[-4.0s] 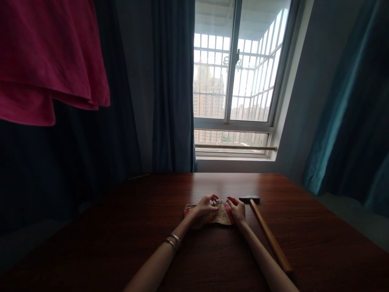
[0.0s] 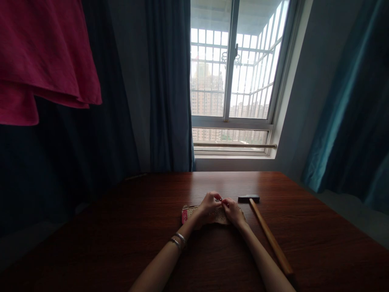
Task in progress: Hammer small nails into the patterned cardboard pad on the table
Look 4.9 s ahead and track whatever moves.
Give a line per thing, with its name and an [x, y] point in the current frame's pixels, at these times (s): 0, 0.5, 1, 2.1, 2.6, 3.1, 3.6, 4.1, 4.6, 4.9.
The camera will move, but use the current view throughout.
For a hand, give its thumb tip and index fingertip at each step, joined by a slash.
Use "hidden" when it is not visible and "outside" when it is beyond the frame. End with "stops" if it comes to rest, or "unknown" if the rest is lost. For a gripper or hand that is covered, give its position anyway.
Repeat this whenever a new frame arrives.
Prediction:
wooden-handled hammer: [265, 228] [265, 228] [266, 229] [266, 229] [252, 218] [247, 217] [246, 215] [244, 214] stops
right hand: [224, 202]/[220, 204] [232, 201]/[228, 197] [257, 217]/[259, 215] [259, 216]/[260, 218] [241, 203]/[238, 201] [235, 201]/[233, 199] [234, 200]/[232, 199] stops

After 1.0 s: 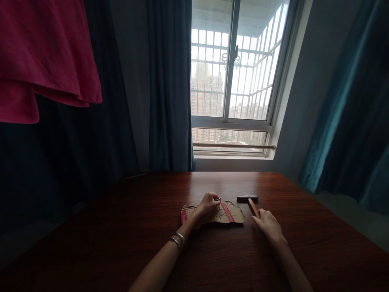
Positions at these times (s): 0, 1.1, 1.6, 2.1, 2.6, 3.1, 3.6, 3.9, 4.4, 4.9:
wooden-handled hammer: [264, 228] [264, 228] [251, 217] [246, 216] stops
right hand: [255, 216]/[258, 214] [258, 215]/[258, 218] [240, 202]/[237, 201] [234, 200]/[232, 199] stops

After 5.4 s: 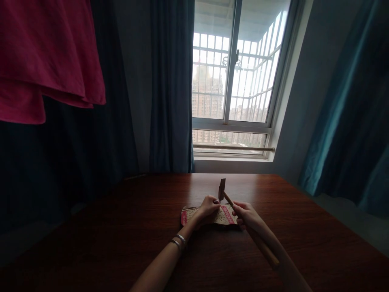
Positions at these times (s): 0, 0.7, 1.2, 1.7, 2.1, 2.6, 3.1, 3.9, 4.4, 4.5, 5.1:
wooden-handled hammer: [243, 220] [242, 221] [245, 217] [243, 220] [242, 222] [244, 218] [242, 220] [249, 218] [251, 222] stops
left hand: [221, 205]/[220, 207] [221, 205]/[219, 207] [221, 205]/[219, 208] [221, 205]/[219, 208] [221, 205]/[219, 208] [221, 205]/[219, 208] [221, 205]/[220, 208] [221, 205]/[222, 199] [210, 209]/[212, 203] [211, 209]/[212, 204] [214, 208]/[214, 207]
right hand: [231, 203]/[229, 203] [231, 204]/[229, 204] [232, 202]/[230, 202] [231, 203]/[229, 204] [231, 204]/[229, 205] [231, 202]/[229, 202] [230, 203]/[228, 203] [239, 205]/[240, 202] [241, 209]/[241, 204] stops

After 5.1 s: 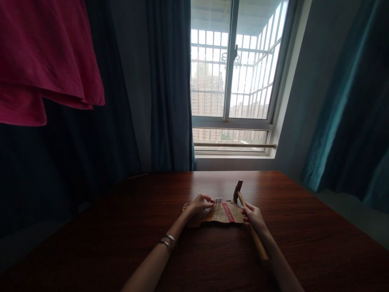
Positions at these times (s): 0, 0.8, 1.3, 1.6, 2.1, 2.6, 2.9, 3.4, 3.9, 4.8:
wooden-handled hammer: [250, 219] [250, 219] [247, 216] [237, 221] [233, 221] [232, 219] [231, 221] [241, 221] [241, 221] [236, 223]
right hand: [240, 207]/[240, 203] [240, 207]/[240, 203] [237, 205]/[236, 198] [226, 207]/[222, 204] [221, 206]/[217, 202] [220, 205]/[217, 202] [221, 206]/[217, 204] [232, 205]/[230, 199] [231, 207]/[227, 201] [226, 206]/[222, 205]

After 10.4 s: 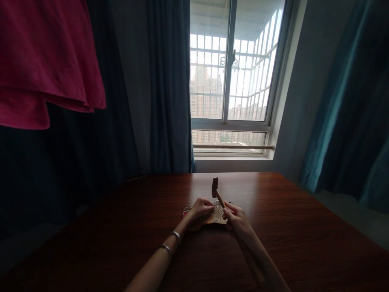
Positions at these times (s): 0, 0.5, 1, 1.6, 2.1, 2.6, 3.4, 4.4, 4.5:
wooden-handled hammer: [232, 223] [233, 225] [232, 226] [231, 226] [232, 226] [231, 226] [245, 226] [241, 224] [240, 224]
left hand: [214, 206]/[213, 208] [213, 206]/[212, 206] [214, 206]/[213, 206] [214, 206]/[213, 207] [214, 207]/[214, 207] [214, 206]/[214, 207] [219, 207]/[218, 202] [222, 204]/[220, 206] [221, 204]/[220, 207]
right hand: [224, 208]/[220, 202] [224, 210]/[220, 205] [223, 210]/[219, 205] [223, 210]/[219, 204] [223, 211]/[220, 205] [222, 212]/[219, 205] [236, 210]/[234, 204] [232, 209]/[230, 202] [232, 208]/[229, 202]

